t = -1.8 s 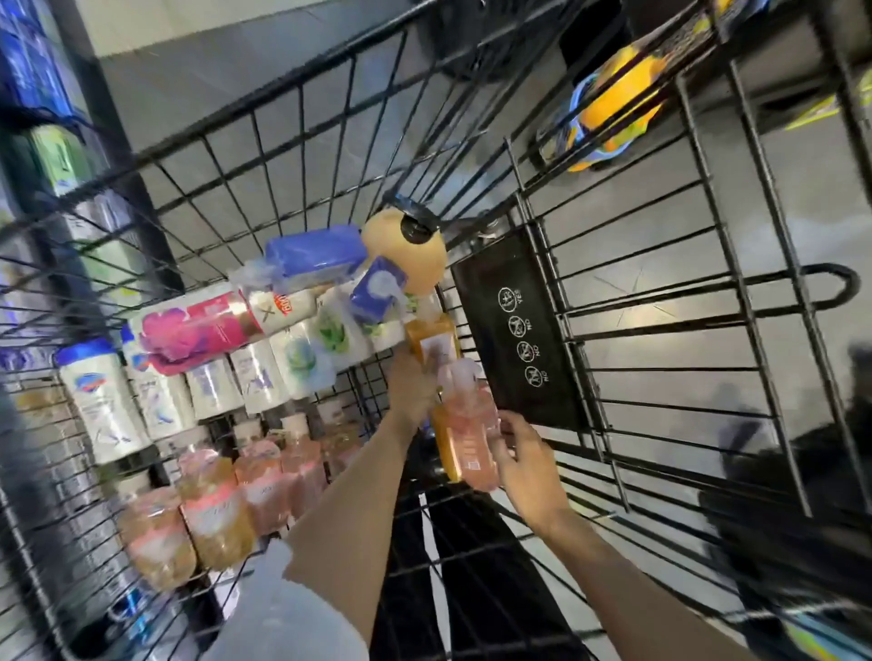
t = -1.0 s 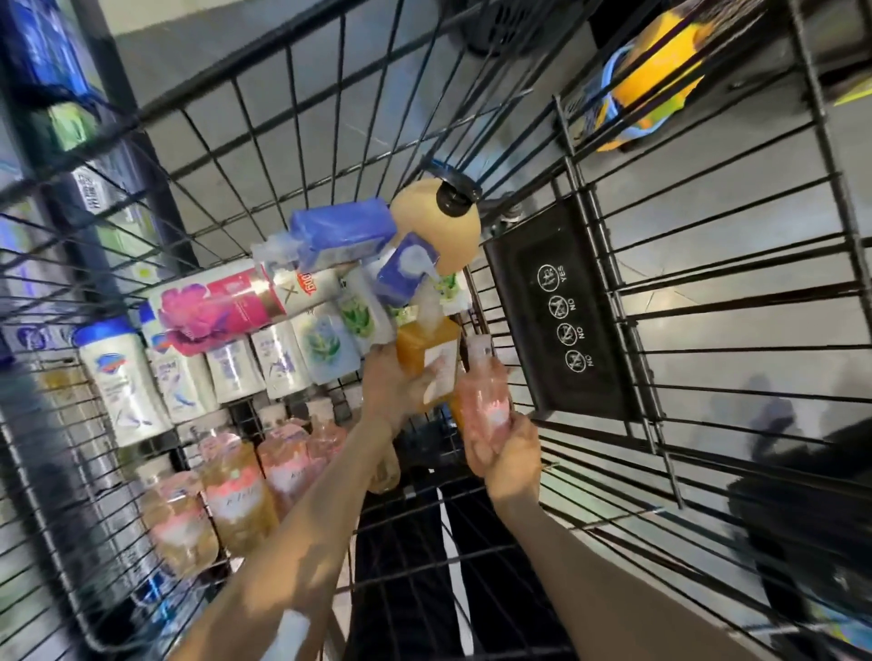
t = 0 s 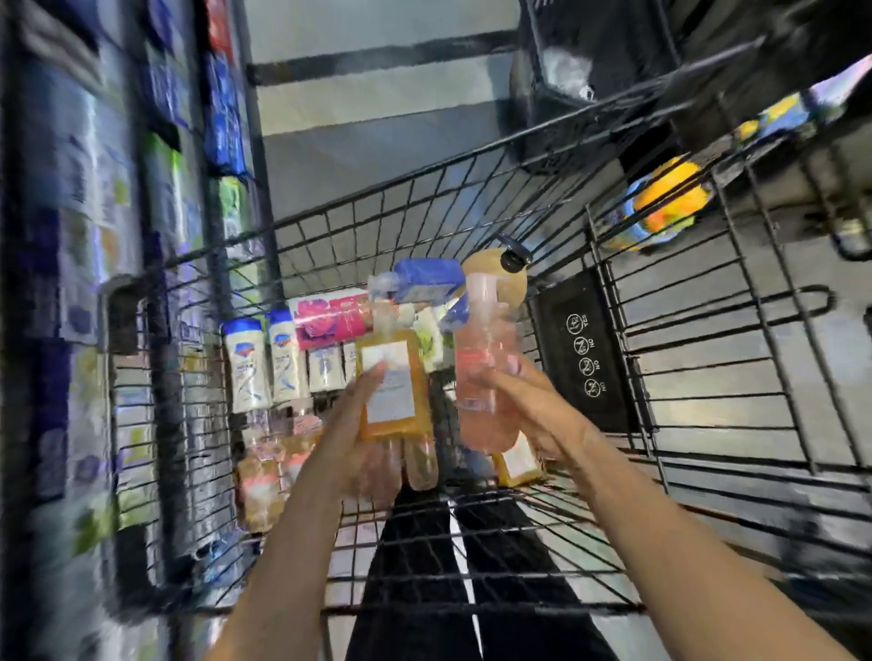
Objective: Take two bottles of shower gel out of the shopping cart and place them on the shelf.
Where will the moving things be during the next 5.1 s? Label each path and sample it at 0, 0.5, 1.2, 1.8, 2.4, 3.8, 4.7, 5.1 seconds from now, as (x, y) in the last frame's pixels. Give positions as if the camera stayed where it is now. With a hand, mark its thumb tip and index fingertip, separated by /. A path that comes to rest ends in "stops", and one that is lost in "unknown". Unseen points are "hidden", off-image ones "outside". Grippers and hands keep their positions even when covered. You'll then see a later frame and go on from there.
pink pump bottle: (486, 377) (350, 415) hidden hidden hidden hidden hidden hidden
square amber pump bottle: (392, 383) (180, 460) hidden hidden hidden hidden hidden hidden
left hand: (398, 362)/(400, 373) (158, 461)/(170, 398) unknown
right hand: (464, 377)/(465, 362) (311, 441)/(292, 384) unknown

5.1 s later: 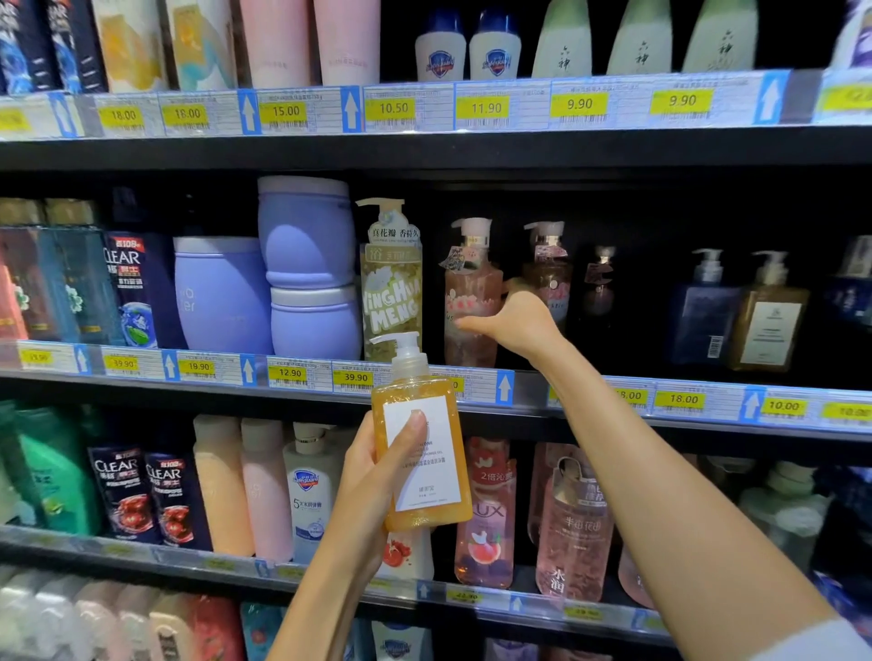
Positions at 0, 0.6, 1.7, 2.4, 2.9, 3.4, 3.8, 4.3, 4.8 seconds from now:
square amber pump bottle: (421, 451) (443, 456) (743, 380) (764, 329) (792, 341) (804, 338) (792, 338) stops
left hand: (428, 421)/(427, 406) (451, 428)/(446, 413) (774, 350)/(726, 337) (798, 318)/(742, 305) (802, 342)/(762, 345) (796, 343)/(774, 336) (796, 339)/(761, 328) (785, 336)/(753, 289) (785, 331)/(757, 291)
right hand: (455, 319)/(501, 322) (475, 322)/(494, 296) (852, 437)/(854, 399) (866, 441)/(871, 401) (860, 440)/(864, 399) stops

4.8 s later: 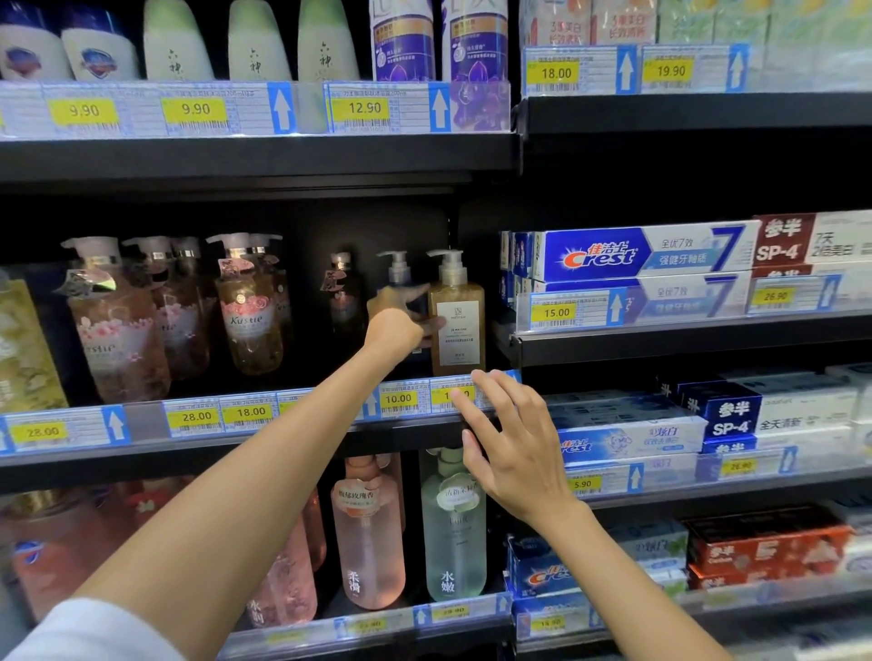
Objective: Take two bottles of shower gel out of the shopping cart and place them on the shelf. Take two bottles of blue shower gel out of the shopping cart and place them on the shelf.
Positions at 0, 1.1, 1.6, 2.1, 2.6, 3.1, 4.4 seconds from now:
left hand: (441, 324)/(428, 288) outside outside outside outside outside outside
right hand: (465, 422)/(461, 382) outside unknown

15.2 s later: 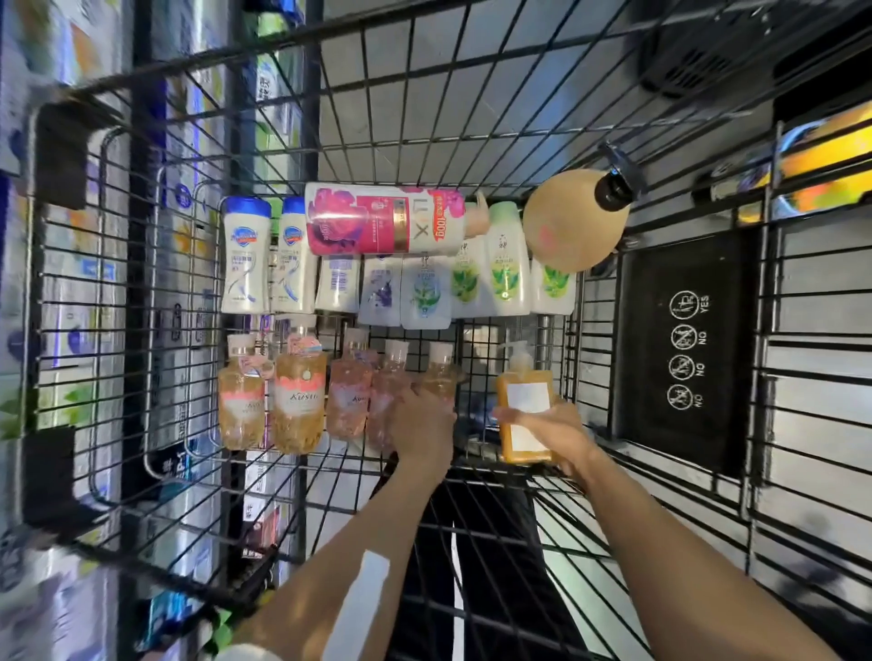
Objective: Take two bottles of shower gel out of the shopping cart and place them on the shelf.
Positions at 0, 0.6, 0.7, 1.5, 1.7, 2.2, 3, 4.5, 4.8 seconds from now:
square amber pump bottle: (526, 414) (556, 387) (556, 383) outside hidden hidden hidden hidden hidden
small peach bottle with white cap: (437, 388) (446, 394) (440, 385) outside hidden hidden hidden hidden hidden
left hand: (438, 408)/(417, 392) (463, 391)/(457, 384) (453, 374)/(435, 355) unknown
right hand: (492, 413)/(513, 406) (533, 377)/(532, 373) (532, 369)/(535, 366) unknown

